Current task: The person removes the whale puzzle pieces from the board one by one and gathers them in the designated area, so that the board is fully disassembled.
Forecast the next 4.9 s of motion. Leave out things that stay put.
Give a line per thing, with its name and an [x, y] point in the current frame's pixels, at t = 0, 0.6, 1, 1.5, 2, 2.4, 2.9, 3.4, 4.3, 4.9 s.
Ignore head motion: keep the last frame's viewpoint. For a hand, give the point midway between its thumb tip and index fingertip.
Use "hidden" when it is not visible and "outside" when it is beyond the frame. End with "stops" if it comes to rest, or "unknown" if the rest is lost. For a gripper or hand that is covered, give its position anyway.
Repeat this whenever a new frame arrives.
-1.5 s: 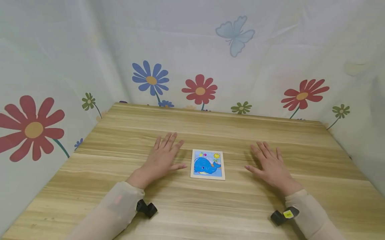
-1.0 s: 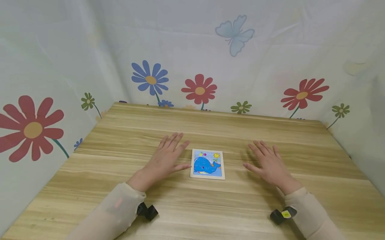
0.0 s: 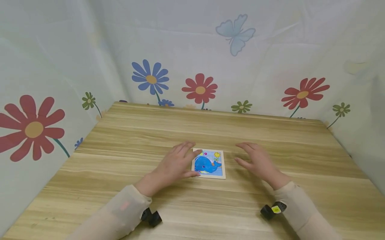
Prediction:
left hand: [197, 161] [200, 164] [203, 167] [207, 171] [208, 173] [209, 176] [209, 179] unknown
right hand: [231, 150] [222, 151] [218, 150] [212, 151] [207, 151] [205, 151] [202, 152] [199, 152] stops

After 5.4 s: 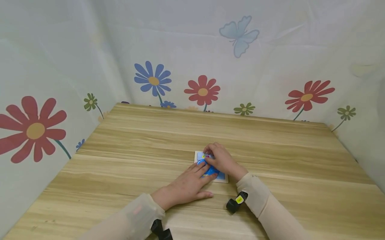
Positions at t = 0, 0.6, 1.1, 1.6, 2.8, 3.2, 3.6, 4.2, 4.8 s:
pale blue corner puzzle piece: [201, 156] [201, 156] [202, 153] [207, 151] [227, 156] [230, 157] [231, 157] [231, 158] [231, 161]
right hand: [200, 155] [201, 151] [201, 148] [207, 146] [225, 149] [227, 151] [228, 151] [228, 152] [221, 149]

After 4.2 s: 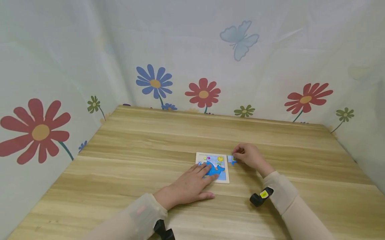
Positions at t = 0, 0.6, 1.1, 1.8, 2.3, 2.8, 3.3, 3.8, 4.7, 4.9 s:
right hand: [229, 153] [221, 151] [213, 152] [204, 155] [202, 157] [203, 158] [204, 157] [204, 156] [206, 153] [207, 153]

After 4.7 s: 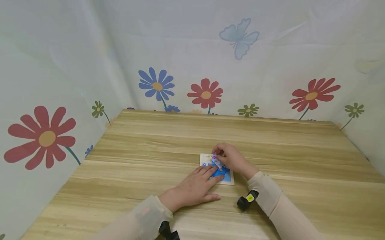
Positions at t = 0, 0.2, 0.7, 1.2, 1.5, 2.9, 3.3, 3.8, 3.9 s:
puzzle piece with magenta spot: [215, 159] [215, 159] [216, 157] [221, 153] [225, 152] [244, 158] [246, 160] stops
right hand: [210, 154] [210, 154] [210, 152] [215, 148] [220, 147] [237, 152] [239, 153] stops

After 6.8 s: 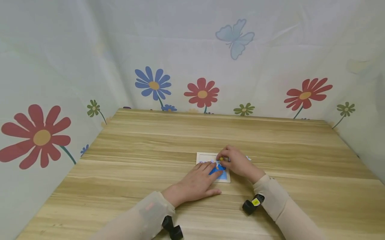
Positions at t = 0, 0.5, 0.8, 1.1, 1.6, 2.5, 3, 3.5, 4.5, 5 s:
puzzle piece with yellow sun: [222, 159] [222, 159] [222, 159] [223, 159] [222, 157] [223, 156] [222, 157] [227, 157] [241, 152] [248, 154]
right hand: [214, 161] [215, 160] [215, 160] [215, 159] [215, 157] [216, 154] [217, 154] [220, 151] [234, 147] [241, 149]

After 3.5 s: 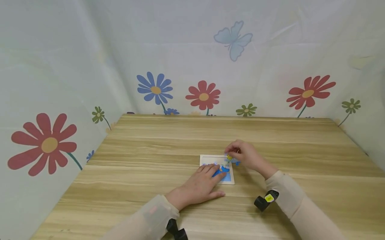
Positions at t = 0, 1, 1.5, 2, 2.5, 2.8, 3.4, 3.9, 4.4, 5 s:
puzzle piece with yellow sun: [229, 158] [243, 153] [250, 155] [256, 158] [259, 160] stops
right hand: [223, 152] [237, 148] [244, 150] [248, 152] [250, 154] [250, 154] [249, 154] [248, 152] [241, 150] [226, 159]

